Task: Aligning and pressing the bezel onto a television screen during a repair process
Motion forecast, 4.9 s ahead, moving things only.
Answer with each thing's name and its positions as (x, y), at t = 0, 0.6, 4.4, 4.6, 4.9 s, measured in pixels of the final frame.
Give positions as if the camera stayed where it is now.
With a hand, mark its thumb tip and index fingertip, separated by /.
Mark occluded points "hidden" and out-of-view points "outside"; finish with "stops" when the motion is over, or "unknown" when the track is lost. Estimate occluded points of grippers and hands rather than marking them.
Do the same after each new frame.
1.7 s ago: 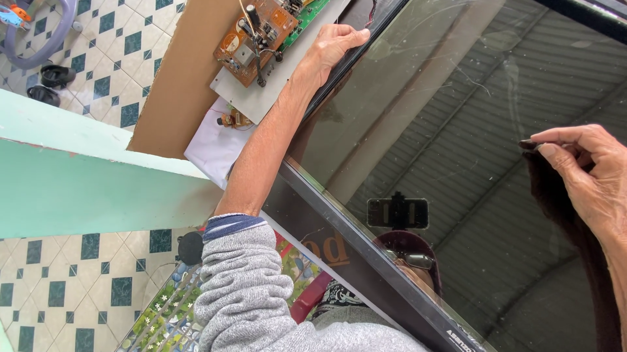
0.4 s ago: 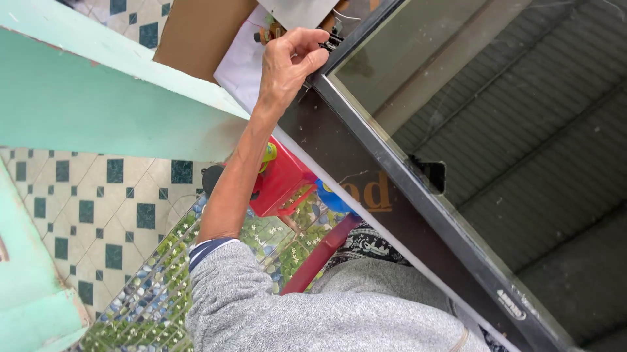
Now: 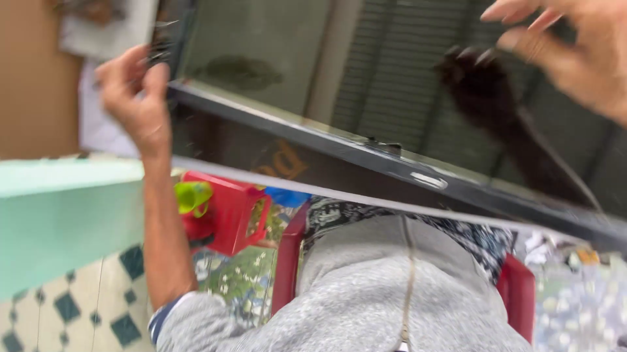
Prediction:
flat-screen television with black bezel: (411, 68) (457, 33) (488, 9) outside (479, 26)
left hand: (161, 69)/(147, 51) (151, 89)/(139, 75) (163, 53)/(173, 69) (167, 51)/(173, 64) (165, 58)/(172, 76)

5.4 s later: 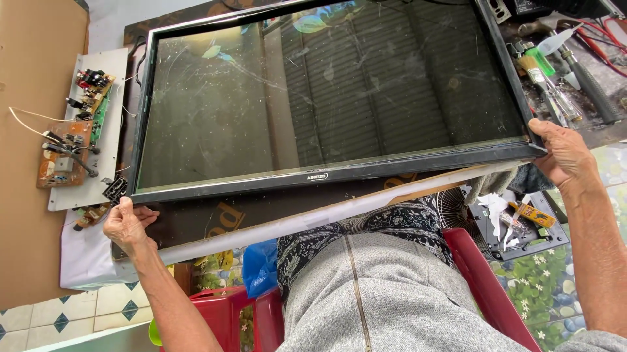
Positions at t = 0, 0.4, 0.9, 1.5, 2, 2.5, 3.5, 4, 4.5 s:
flat-screen television with black bezel: (323, 93) (323, 96) (326, 93) (321, 100) (313, 110) (311, 109) (328, 90) (328, 86) (331, 90)
left hand: (125, 198)/(137, 211) (123, 205)/(138, 212) (121, 209)/(138, 212) (119, 211)/(134, 213) (119, 211)/(133, 214) (119, 215)/(131, 214) (123, 212)/(137, 211) stops
right hand: (529, 122)/(528, 121) (562, 114)/(537, 125) (535, 151)/(539, 139) (512, 170)/(523, 157) (579, 159)/(585, 152) (572, 161)/(567, 153) (554, 161)/(563, 151) unknown

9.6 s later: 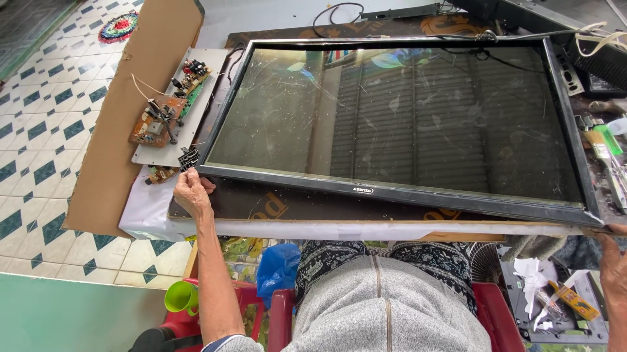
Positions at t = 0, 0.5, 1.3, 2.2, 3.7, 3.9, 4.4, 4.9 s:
flat-screen television with black bezel: (392, 115) (392, 115) (392, 117) (391, 117) (392, 113) (394, 111) (394, 116) (374, 107)
right hand: (602, 229)/(607, 223) (602, 230)/(606, 221) (602, 229)/(610, 223) (604, 231)/(613, 225) (622, 205)/(611, 195) (518, 171)/(518, 149) (413, 115)/(412, 91) (383, 63)/(382, 51)

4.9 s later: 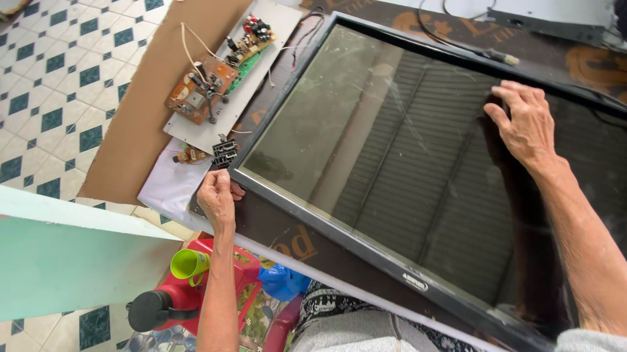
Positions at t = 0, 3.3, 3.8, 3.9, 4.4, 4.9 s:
flat-screen television with black bezel: (456, 171) hidden (400, 124) (404, 125) (437, 140) (480, 180)

